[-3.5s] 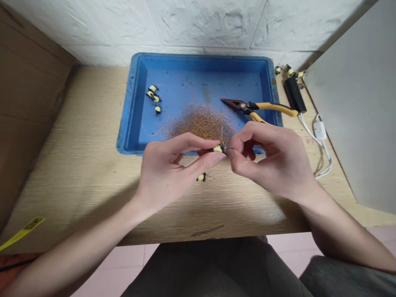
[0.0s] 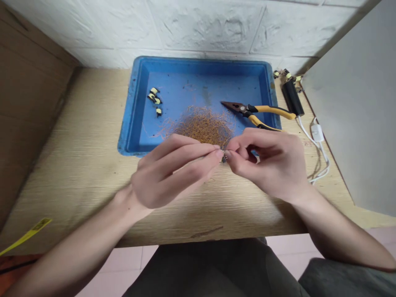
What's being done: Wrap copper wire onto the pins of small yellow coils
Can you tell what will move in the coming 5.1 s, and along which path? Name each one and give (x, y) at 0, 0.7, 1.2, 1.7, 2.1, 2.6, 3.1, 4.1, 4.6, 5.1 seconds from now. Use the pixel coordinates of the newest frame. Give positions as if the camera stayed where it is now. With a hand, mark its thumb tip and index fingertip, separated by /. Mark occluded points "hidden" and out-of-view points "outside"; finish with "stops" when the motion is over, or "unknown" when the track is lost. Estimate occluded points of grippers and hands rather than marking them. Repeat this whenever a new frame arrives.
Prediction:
small yellow and black coil with copper wire leads: (223, 158) (216, 163) (216, 168) (216, 169) (218, 170) (217, 170) (216, 172) (221, 168) (220, 165) (218, 165)
left hand: (214, 163)/(224, 167) (214, 163)/(221, 164) (217, 170)/(220, 164) (221, 173)/(218, 171) (221, 173)/(228, 167) (222, 170)/(229, 173) (214, 168)/(226, 173) (219, 169)/(228, 164) stops
right hand: (224, 156)/(229, 163) (227, 162)/(224, 167) (225, 177)/(228, 182) (224, 177)/(227, 182) (225, 181)/(227, 183) (225, 178)/(227, 181) (220, 179)/(225, 181) (221, 176)/(226, 174) (221, 176)/(229, 172) (222, 175)/(231, 178)

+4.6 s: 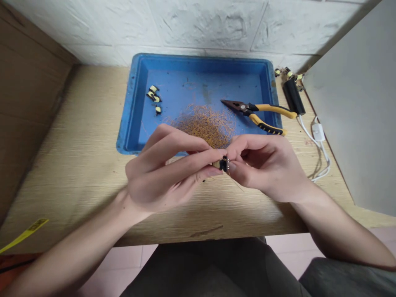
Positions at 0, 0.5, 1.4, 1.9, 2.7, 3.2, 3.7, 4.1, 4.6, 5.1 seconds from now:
small yellow and black coil with copper wire leads: (220, 164) (218, 164) (214, 163) (211, 149) (217, 150) (213, 154) (216, 152) (217, 152) (218, 151) (216, 148)
left hand: (221, 167)/(225, 160) (220, 166)/(224, 162) (216, 161)/(221, 155) (210, 153)/(224, 150) (218, 153)/(223, 163) (218, 155)/(225, 166) (213, 155)/(218, 169) (214, 153)/(215, 172) (213, 152)/(214, 175) (213, 148)/(214, 167)
right hand: (221, 175)/(229, 172) (222, 174)/(231, 177) (221, 175)/(230, 181) (233, 149)/(231, 146) (222, 163)/(224, 152) (228, 156)/(228, 147) (222, 173)/(231, 167) (218, 169)/(228, 165) (224, 159)/(229, 162) (228, 154)/(222, 160)

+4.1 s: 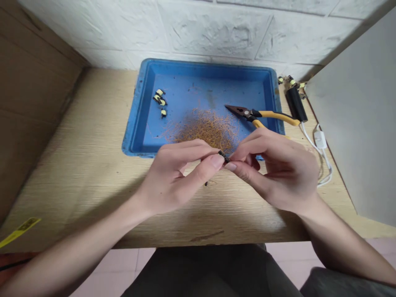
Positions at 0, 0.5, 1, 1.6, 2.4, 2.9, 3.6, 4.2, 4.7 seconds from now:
left hand: (218, 157)/(218, 176) (218, 157)/(218, 179) (217, 153)/(218, 171) (216, 154)/(217, 162) (210, 154)/(208, 170) (209, 154)/(201, 175) (211, 156)/(209, 170) (213, 159)/(208, 174) (217, 161)/(213, 173)
right hand: (222, 173)/(233, 170) (228, 164)/(234, 167) (233, 159)/(226, 164) (234, 154)/(228, 159) (230, 162)/(226, 164) (231, 169)/(223, 168) (226, 165)/(225, 166) (228, 161)/(225, 169) (231, 160)/(230, 169)

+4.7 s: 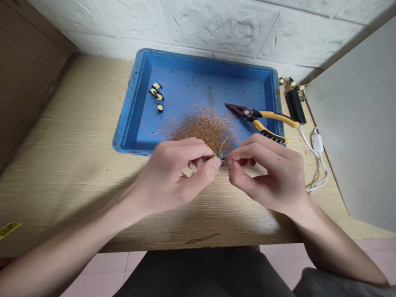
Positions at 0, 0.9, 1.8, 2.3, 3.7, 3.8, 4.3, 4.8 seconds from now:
small yellow and black coil with copper wire leads: (220, 158) (220, 162) (223, 163) (219, 163) (222, 173) (223, 173) (219, 167) (225, 172)
left hand: (215, 161)/(211, 174) (215, 164)/(215, 175) (217, 164)/(213, 183) (215, 163)/(210, 186) (221, 173)/(216, 191) (221, 173)/(216, 192) (215, 166)/(214, 185) (221, 170)/(215, 192)
right hand: (230, 161)/(230, 170) (229, 164)/(234, 175) (227, 167)/(235, 177) (220, 179)/(227, 174) (227, 168)/(234, 177) (226, 168)/(233, 177) (226, 179)/(228, 175) (225, 181)/(233, 185)

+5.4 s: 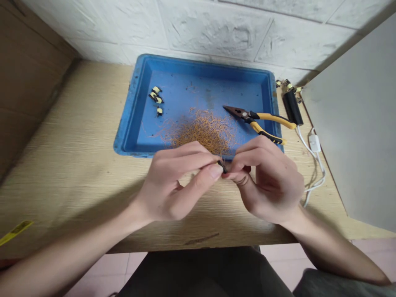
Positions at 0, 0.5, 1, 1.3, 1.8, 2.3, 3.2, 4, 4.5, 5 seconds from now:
small yellow and black coil with copper wire leads: (222, 167) (213, 160) (216, 160) (217, 162) (219, 164) (219, 162) (219, 164) (221, 166) (221, 166) (227, 171)
left hand: (217, 167)/(221, 179) (213, 162)/(218, 172) (214, 161)/(213, 176) (213, 162)/(212, 177) (215, 165)/(214, 180) (214, 161)/(207, 185) (215, 164)/(204, 188) (216, 166)/(219, 184) (217, 166)/(212, 187) (223, 172)/(223, 191)
right hand: (227, 171)/(229, 180) (228, 172)/(219, 175) (230, 167)/(223, 175) (229, 166)/(226, 175) (229, 169)/(227, 177) (226, 166)/(228, 176) (218, 181)/(228, 178) (219, 185)/(229, 182) (219, 185)/(233, 182) (230, 172)/(237, 185)

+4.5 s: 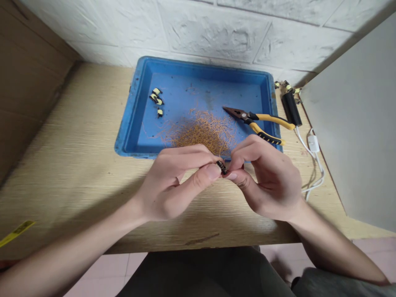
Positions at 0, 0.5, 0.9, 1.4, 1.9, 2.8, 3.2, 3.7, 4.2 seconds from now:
small yellow and black coil with copper wire leads: (221, 167) (227, 171) (228, 167) (219, 162) (207, 152) (218, 170) (219, 171) (216, 158) (218, 156)
left hand: (217, 167)/(212, 188) (222, 172)/(222, 191) (221, 167)/(224, 183) (213, 163)/(222, 170) (208, 153)/(213, 168) (211, 169)/(213, 188) (215, 172)/(217, 188) (216, 158)/(220, 168) (217, 160)/(219, 166)
right hand: (219, 185)/(233, 182) (229, 172)/(237, 186) (231, 168)/(236, 181) (227, 169)/(227, 175) (240, 172)/(229, 179) (226, 175)/(219, 175) (224, 172)/(227, 180) (229, 164)/(225, 169) (230, 159)/(230, 167)

